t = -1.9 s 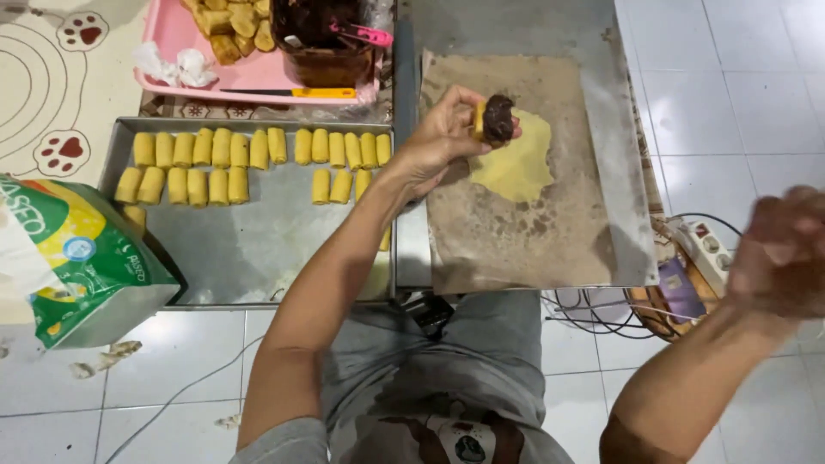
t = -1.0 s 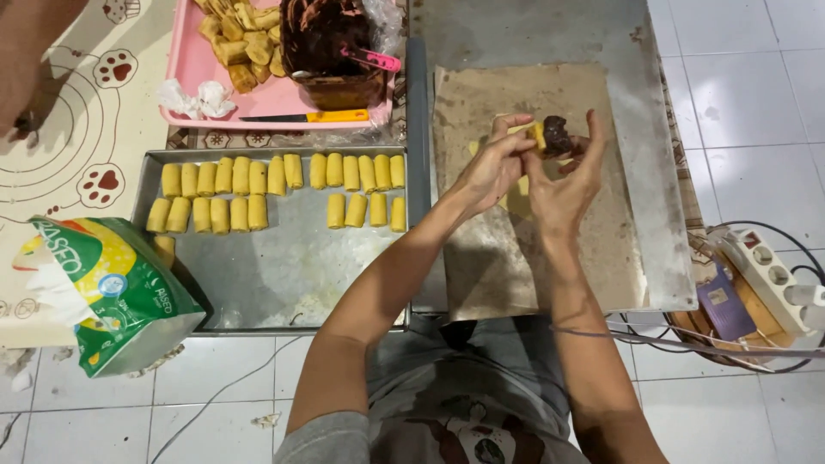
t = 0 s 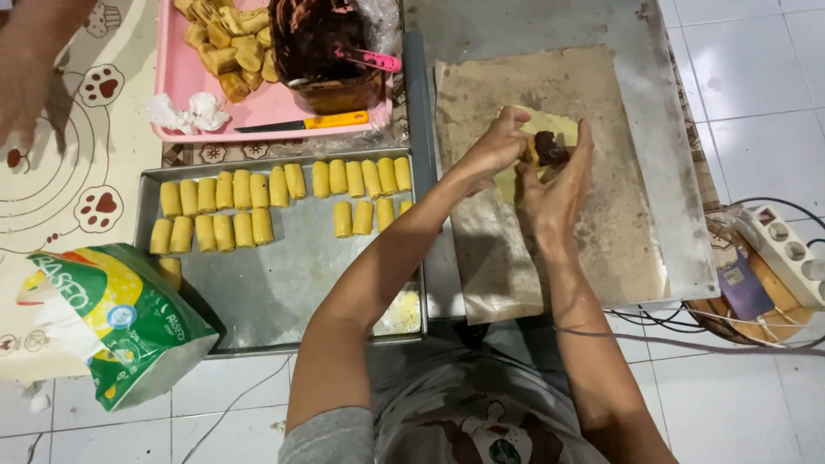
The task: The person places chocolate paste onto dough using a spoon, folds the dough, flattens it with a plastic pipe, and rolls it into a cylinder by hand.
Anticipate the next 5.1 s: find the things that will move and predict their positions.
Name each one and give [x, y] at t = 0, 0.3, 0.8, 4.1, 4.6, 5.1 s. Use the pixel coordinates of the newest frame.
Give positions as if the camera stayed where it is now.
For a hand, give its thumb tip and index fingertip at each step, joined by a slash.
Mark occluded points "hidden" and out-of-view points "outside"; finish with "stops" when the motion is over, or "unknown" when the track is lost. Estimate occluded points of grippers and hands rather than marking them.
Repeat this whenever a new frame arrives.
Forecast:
crumpled white tissue: [188, 115] [188, 115] [188, 115] [188, 115] [188, 115] [213, 98]
left hand: [521, 150]/[530, 119] [520, 149]/[536, 111] [528, 164]/[531, 106] outside [168, 121]/[137, 104] [172, 100]/[175, 92]

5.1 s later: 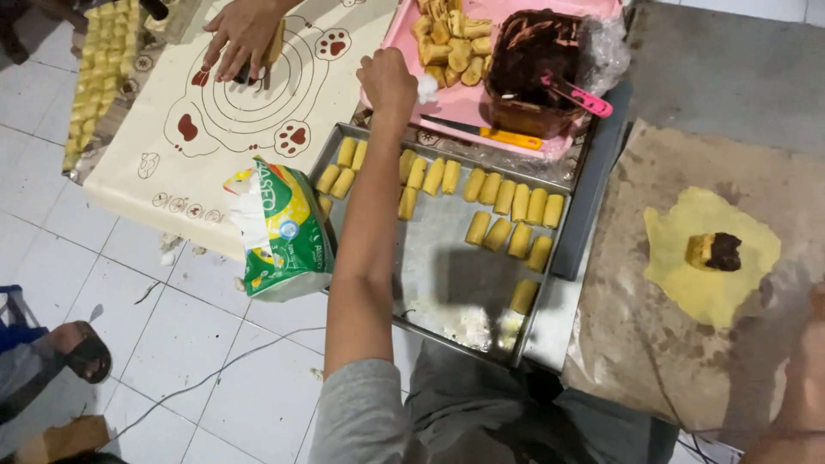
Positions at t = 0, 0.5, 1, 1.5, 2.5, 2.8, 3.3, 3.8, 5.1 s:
crumpled white tissue: [424, 88] [648, 203] [659, 209] [773, 181] [665, 247] [693, 218] [759, 186] [670, 175] [593, 170]
left hand: [393, 78]/[398, 72] [647, 171]/[674, 162] [666, 210]/[660, 132] [612, 166]/[648, 124] [682, 252]/[681, 213] [685, 254]/[678, 179] [638, 218]/[632, 148] [569, 168]/[603, 150] [590, 215]/[591, 184]
right hand: [814, 288]/[803, 295] [649, 240]/[663, 215] [679, 224]/[660, 199] [789, 214]/[797, 192] [671, 254]/[665, 240] [708, 234]/[700, 212] [764, 211]/[750, 184] [688, 196]/[699, 177] [591, 185]/[577, 163]

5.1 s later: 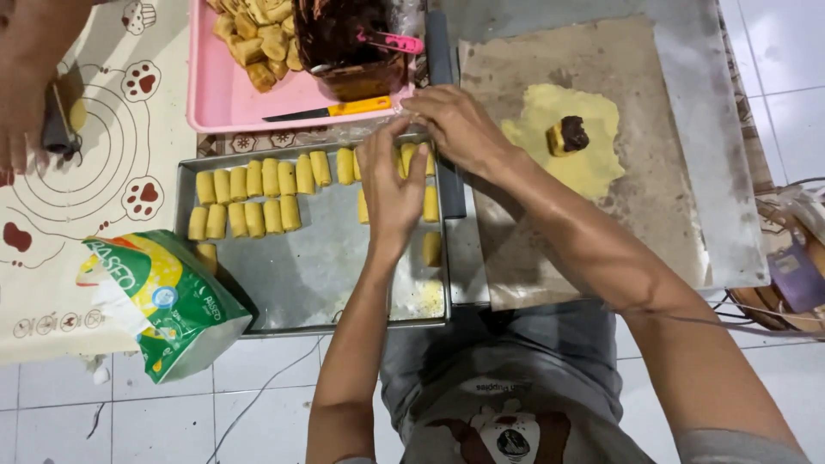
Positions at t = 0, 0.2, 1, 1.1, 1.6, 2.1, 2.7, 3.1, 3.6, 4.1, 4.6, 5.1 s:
flat yellow dough sheet: [567, 139] [567, 139] [567, 139] [567, 139] [567, 139] [567, 139] [567, 139] [576, 135] [586, 132] [594, 128] stops
left hand: [421, 148]/[410, 120] [457, 159]/[452, 135] [530, 179]/[504, 148] [533, 174]/[502, 143] [540, 163]/[508, 127] [531, 188]/[515, 135] [528, 163]/[513, 140] [525, 146]/[510, 131] [523, 136]/[526, 130] [536, 154]/[543, 144] [548, 145]/[553, 138] [554, 139]/[548, 137]
right hand: [422, 120]/[400, 104] [477, 71]/[459, 54] [520, 136]/[491, 126] [511, 138]/[499, 132] [527, 128]/[505, 128] [524, 117]/[504, 124] [521, 121]/[502, 126] [523, 116]/[511, 117] [537, 123]/[537, 131] [549, 114]/[535, 114] [560, 103]/[546, 110] [555, 102]/[550, 108]

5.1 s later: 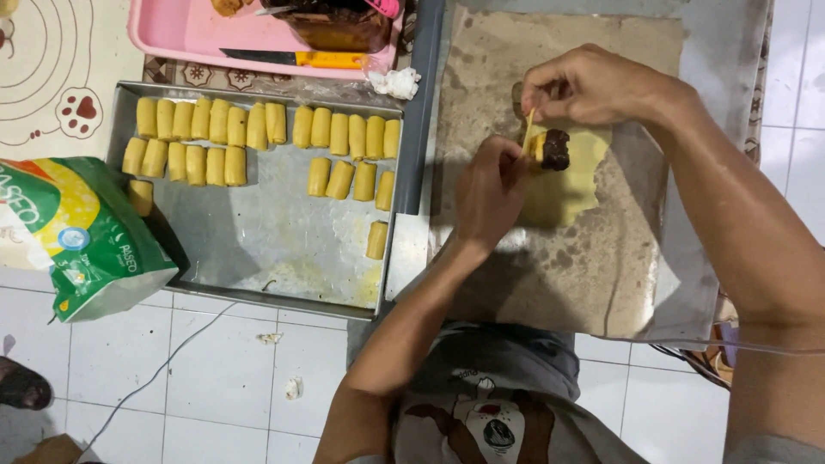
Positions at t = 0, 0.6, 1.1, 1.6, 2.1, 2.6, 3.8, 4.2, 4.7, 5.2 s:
gray plastic pipe: [420, 101] [420, 101] [417, 98] [487, 132] [516, 134] [500, 145] [493, 160] [501, 162] [485, 158] [499, 156]
flat yellow dough sheet: [562, 168] [537, 172] stops
left hand: [526, 160]/[519, 158] [488, 177]/[483, 167] [404, 182]/[394, 150] [485, 243]/[460, 185] [507, 248]/[492, 196] [505, 244]/[490, 192] [495, 270]/[469, 220] [507, 279]/[480, 229] [489, 257]/[460, 202] [506, 272]/[476, 211]
right hand: [539, 117]/[532, 123] [502, 128]/[495, 128] [475, 77]/[409, 43] [525, 60]/[468, 62] [546, 95]/[500, 90] [475, 113]/[454, 59] [469, 96]/[461, 34] [471, 119]/[457, 68] [437, 111]/[426, 47] [469, 93]/[444, 49]

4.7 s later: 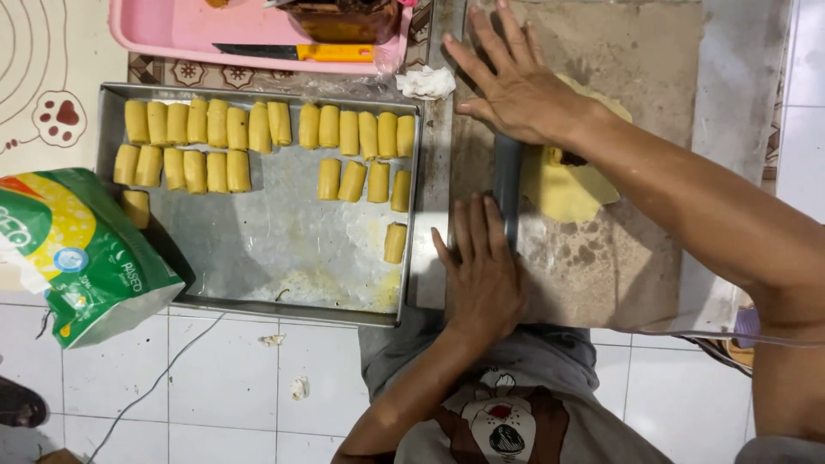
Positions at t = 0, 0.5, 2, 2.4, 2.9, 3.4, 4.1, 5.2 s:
gray plastic pipe: [508, 152] [528, 153] [493, 174] [546, 166] [538, 150] [526, 150] [579, 140] [617, 145]
left hand: [517, 256]/[487, 200] [540, 272]/[506, 210] [520, 293]/[469, 220] [541, 268]/[544, 230] [562, 80]/[557, 37] [543, 78]/[543, 23] [599, 49]/[612, 24] [645, 88]/[652, 30]
right hand: [458, 104]/[445, 36] [495, 86]/[468, 38] [728, 418]/[732, 330] [545, 289]/[580, 233] [533, 244]/[569, 207] [497, 237]/[540, 208] [534, 288]/[574, 212] [606, 239]/[618, 201]

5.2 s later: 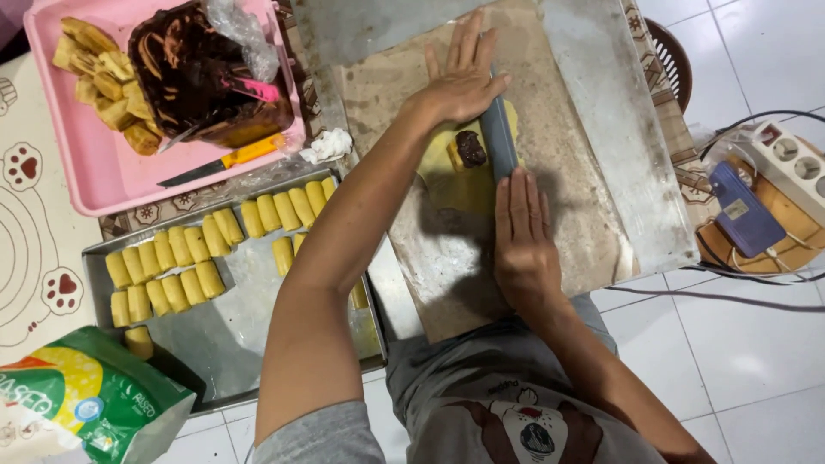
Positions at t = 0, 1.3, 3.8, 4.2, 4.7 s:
gray plastic pipe: [498, 135] [543, 134] [343, 141] [346, 167] [346, 167]
left hand: [507, 76]/[492, 28] [542, 61]/outside [365, 206]/[350, 185] [431, 209]/[393, 186] [435, 210]/[409, 175]
right hand: [515, 222]/[503, 187] [545, 208]/[575, 164] [568, 48]/[571, 31] [417, 141]/[377, 165] [400, 145]/[411, 152]

